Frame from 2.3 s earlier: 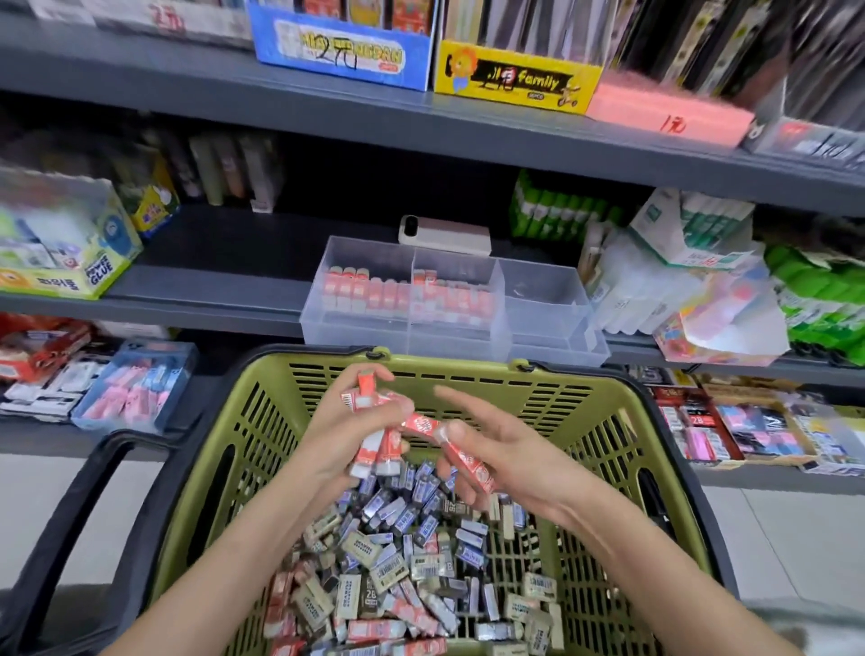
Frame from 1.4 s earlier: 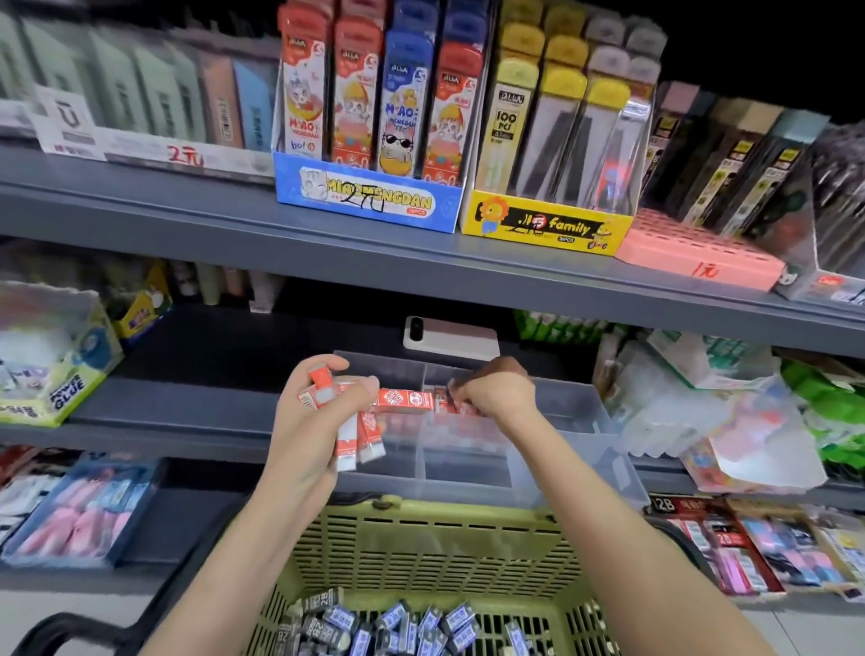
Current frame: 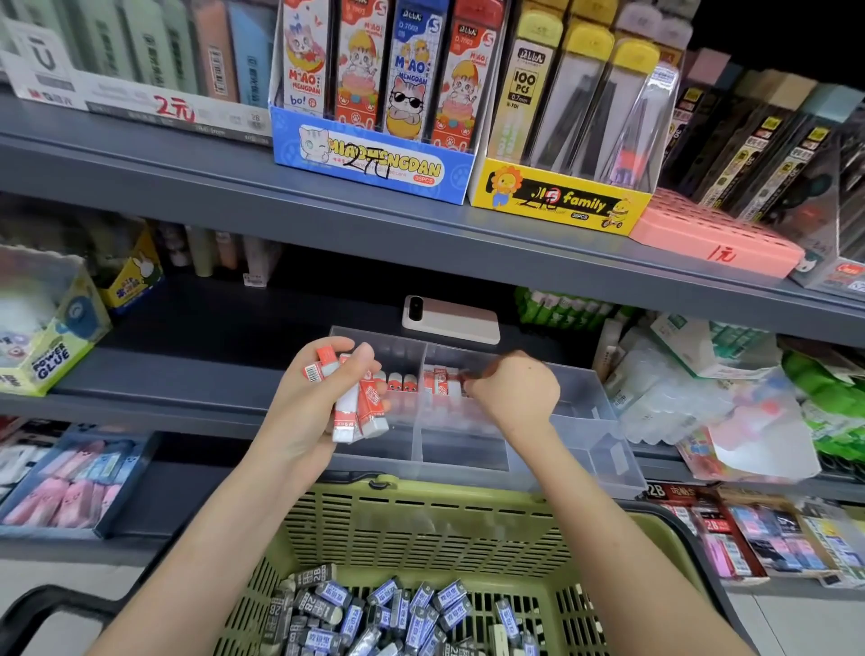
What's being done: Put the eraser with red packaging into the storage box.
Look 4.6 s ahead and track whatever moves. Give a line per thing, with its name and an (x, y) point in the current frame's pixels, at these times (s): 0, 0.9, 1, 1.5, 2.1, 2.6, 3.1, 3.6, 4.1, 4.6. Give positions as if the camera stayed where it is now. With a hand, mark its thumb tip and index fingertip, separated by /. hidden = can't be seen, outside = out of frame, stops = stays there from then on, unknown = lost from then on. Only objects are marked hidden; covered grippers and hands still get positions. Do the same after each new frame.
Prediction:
bunch of red-and-white erasers: (346, 395) (331, 384) (330, 384) (334, 385) (348, 387) (356, 391) (372, 401) (371, 393) (417, 386) (430, 360)
red-sleeved eraser: hidden (394, 373) (474, 368) (468, 386) (474, 389) (480, 392) (480, 392) (480, 392) hidden hidden
red-sleeved eraser: hidden hidden hidden hidden hidden (394, 404) (516, 373) (492, 389) hidden hidden
red-sleeved eraser: hidden hidden hidden hidden hidden hidden hidden hidden (446, 416) (503, 381)
left hand: (367, 351)/(363, 341) (356, 343)/(354, 345) (355, 345)/(351, 346) (359, 348)/(353, 340) (370, 346)/(367, 346) (389, 358)/(380, 350) (386, 382)/(387, 354) (397, 366)/(393, 349) (450, 366)/(455, 380) (457, 346)/(452, 359)
right hand: (472, 369)/(490, 380) (416, 376)/(409, 374) (480, 351)/(476, 354) (468, 362)/(488, 359) (441, 379)/(441, 391) (393, 420)/(388, 397) (512, 350)/(533, 336) (489, 360)/(487, 366) (458, 387)/(449, 382) (497, 361)/(496, 351)

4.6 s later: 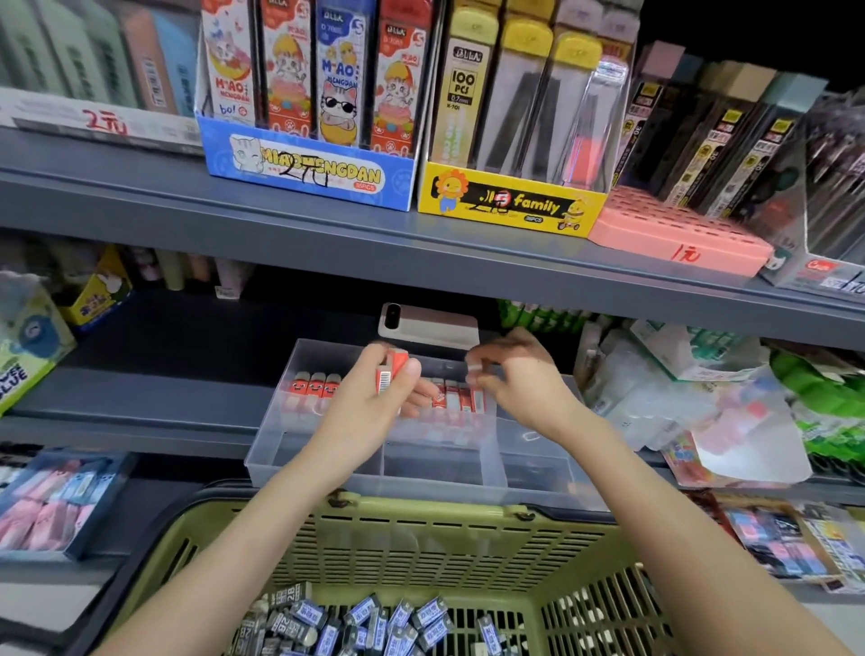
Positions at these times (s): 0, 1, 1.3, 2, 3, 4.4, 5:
bunch of red-and-white erasers: (391, 372) (367, 376) (350, 404) (240, 381) (254, 418) hidden hidden
red-sleeved eraser: hidden hidden (376, 405) (302, 356) (347, 387) (342, 393) (342, 393)
red-sleeved eraser: hidden hidden hidden hidden hidden (372, 371) (372, 390)
left hand: (418, 356)/(414, 370) (396, 357)/(390, 365) (408, 412)/(375, 401) (263, 368)/(267, 362) (274, 411)/(288, 385) (287, 398)/(294, 384) (289, 409)/(290, 394)
right hand: (469, 369)/(468, 359) (481, 380)/(474, 373) (375, 381)/(371, 388) (320, 366)/(326, 356) (349, 366)/(349, 370) (361, 356)/(365, 335) (355, 376)/(362, 370)

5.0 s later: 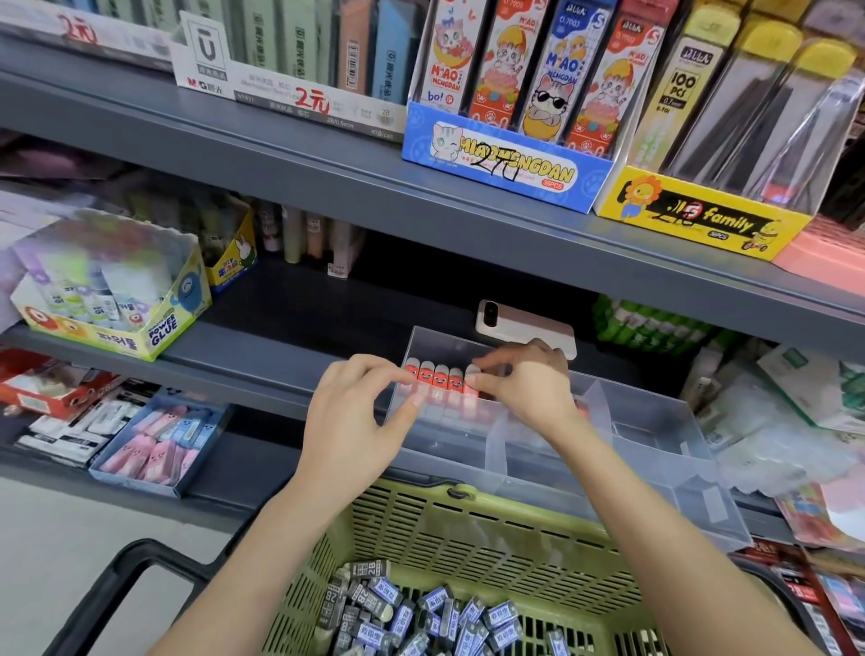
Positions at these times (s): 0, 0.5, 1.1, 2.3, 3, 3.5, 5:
left hand: (415, 393)/(414, 379) (416, 400)/(416, 379) (420, 631)/(426, 606) outside/(427, 653) outside outside/(429, 649) outside
right hand: (464, 370)/(469, 364) (481, 372)/(481, 367) outside outside outside outside outside

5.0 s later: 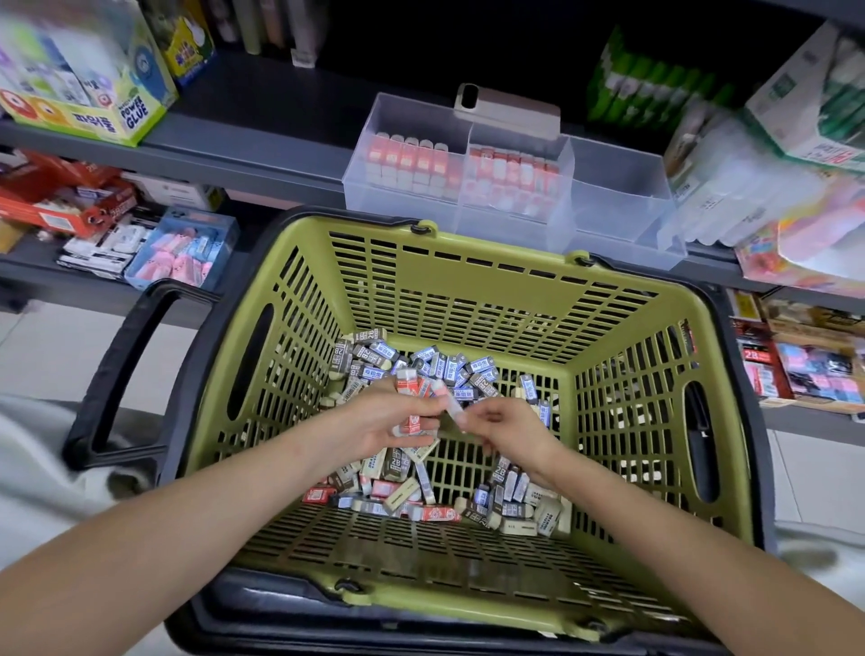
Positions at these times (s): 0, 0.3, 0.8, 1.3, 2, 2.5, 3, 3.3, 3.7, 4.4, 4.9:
handful of red-and-white erasers: (409, 403) (410, 379) (412, 386) (390, 340) (400, 340) (408, 344) (408, 343) (408, 345) (403, 341) (384, 314) (403, 245)
red-sleeved eraser: hidden hidden hidden hidden (394, 491) (398, 492) (391, 489) (393, 490) (385, 492) (489, 297) (452, 208)
red-sleeved eraser: hidden hidden hidden hidden hidden hidden hidden hidden hidden (475, 327) (446, 261)
left hand: (453, 407)/(436, 396) (441, 382)/(422, 368) (457, 376)/(437, 375) (421, 327)/(404, 328) (432, 330)/(419, 329) (438, 331)/(427, 330) (439, 333)/(426, 330) (440, 334)/(427, 332) (435, 327)/(427, 334) (420, 300)/(417, 295) (451, 221)/(443, 214)
right hand: (452, 422)/(455, 429) (427, 492)/(430, 482) (440, 392)/(438, 388) (386, 513)/(380, 481) (400, 494)/(416, 486) (403, 510)/(424, 492) (402, 495)/(402, 482) (403, 496)/(405, 483) (397, 495)/(395, 484) (485, 325)/(466, 320) (453, 236)/(433, 230)

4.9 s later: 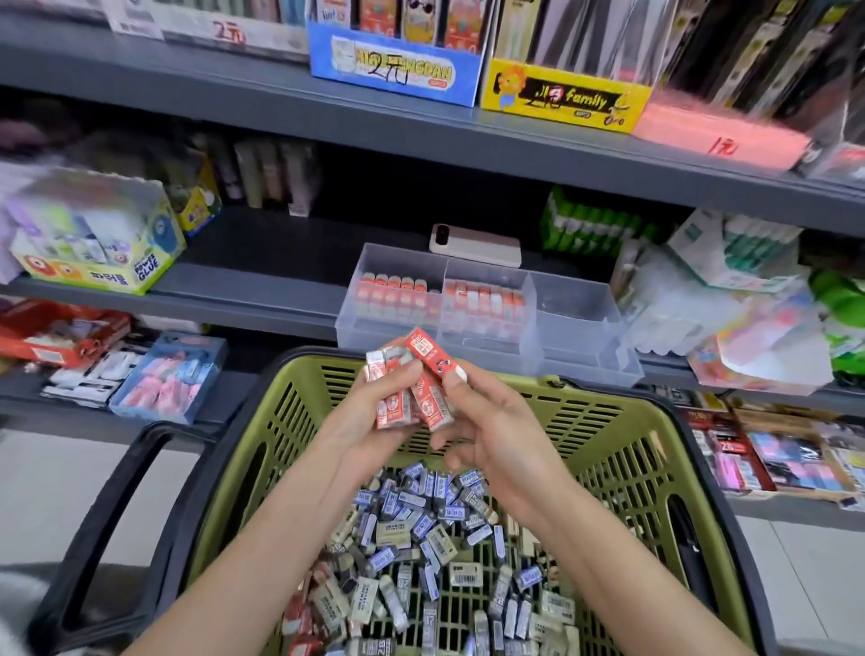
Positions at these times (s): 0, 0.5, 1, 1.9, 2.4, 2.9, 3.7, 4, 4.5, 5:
handful of red-and-white erasers: (392, 387) (328, 289) (314, 264) (314, 283) (307, 286) (304, 284) (331, 267) (346, 271) (337, 278) (346, 276)
red-sleeved eraser: (434, 356) (444, 265) (431, 293) hidden hidden hidden hidden hidden hidden hidden
red-sleeved eraser: (431, 402) (357, 281) (344, 261) (372, 236) (372, 279) hidden hidden hidden hidden hidden
red-sleeved eraser: hidden hidden hidden hidden hidden hidden hidden hidden (438, 251) (464, 289)
left hand: (434, 368)/(426, 353) (332, 267)/(338, 246) (326, 243)/(320, 233) (329, 258)/(326, 253) (318, 261)/(318, 257) (314, 257)/(311, 254) (340, 231)/(348, 233) (347, 233)/(366, 237) (348, 245)/(359, 249) (356, 243)/(370, 251)
right hand: (437, 381)/(419, 373) (449, 252)/(462, 238) (426, 270)/(432, 275) (376, 247)/(378, 241) (376, 265)/(381, 257) (333, 247)/(340, 267) (451, 290)/(469, 294) (459, 268)/(462, 298) (433, 241)/(439, 278) (462, 276)/(475, 304)

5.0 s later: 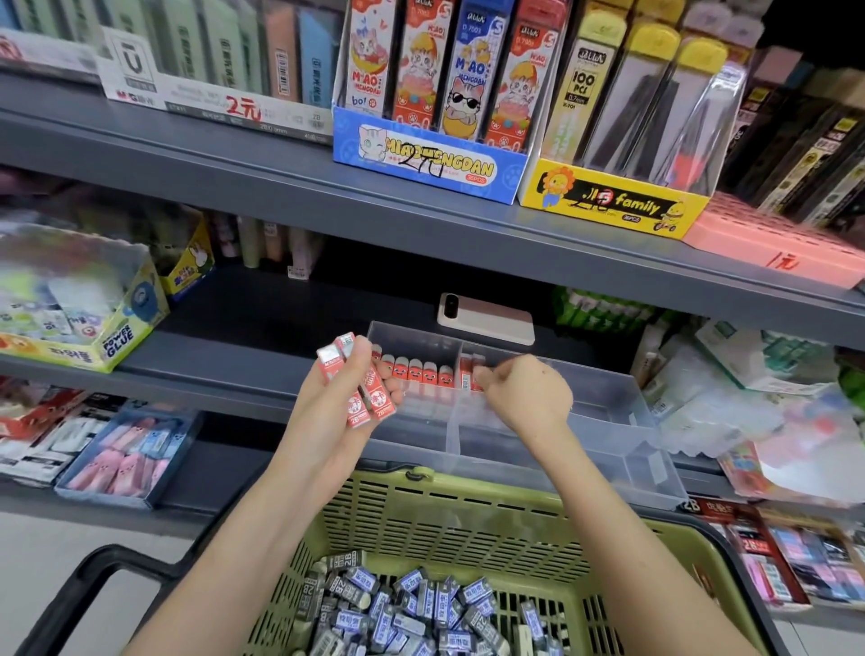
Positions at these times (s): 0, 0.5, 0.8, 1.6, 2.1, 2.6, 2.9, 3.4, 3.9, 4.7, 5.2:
handful of red-and-white erasers: (354, 380) (350, 381) (348, 380) (348, 395) (357, 401) (368, 396) (385, 399) (377, 394) (395, 384) hidden hidden
red-sleeved eraser: hidden (395, 363) (500, 366) (493, 379) (493, 379) hidden hidden hidden hidden hidden hidden
red-sleeved eraser: hidden hidden hidden (372, 367) (534, 358) (499, 378) hidden hidden hidden hidden hidden
red-sleeved eraser: hidden hidden hidden hidden hidden hidden hidden (528, 353) (511, 381) hidden hidden
red-sleeved eraser: hidden hidden hidden hidden hidden hidden hidden hidden hidden (403, 346) (387, 365)
left hand: (369, 344)/(383, 348) (362, 339)/(392, 347) (362, 341)/(383, 346) (359, 344)/(399, 342) (373, 343)/(393, 363) (347, 339)/(386, 375) (372, 352)/(404, 353) (364, 349)/(409, 345) (379, 362)/(398, 336) (369, 358)/(362, 356) (365, 378)/(359, 361)
right hand: (478, 363)/(492, 396) (391, 387)/(390, 400) (497, 365)/(512, 393) (368, 386)/(377, 390) (528, 352)/(525, 357) (493, 359)/(506, 363) (469, 347)/(473, 381) (517, 353)/(527, 379) (508, 366)/(533, 401) (429, 337)/(421, 332) (387, 355)/(387, 363)

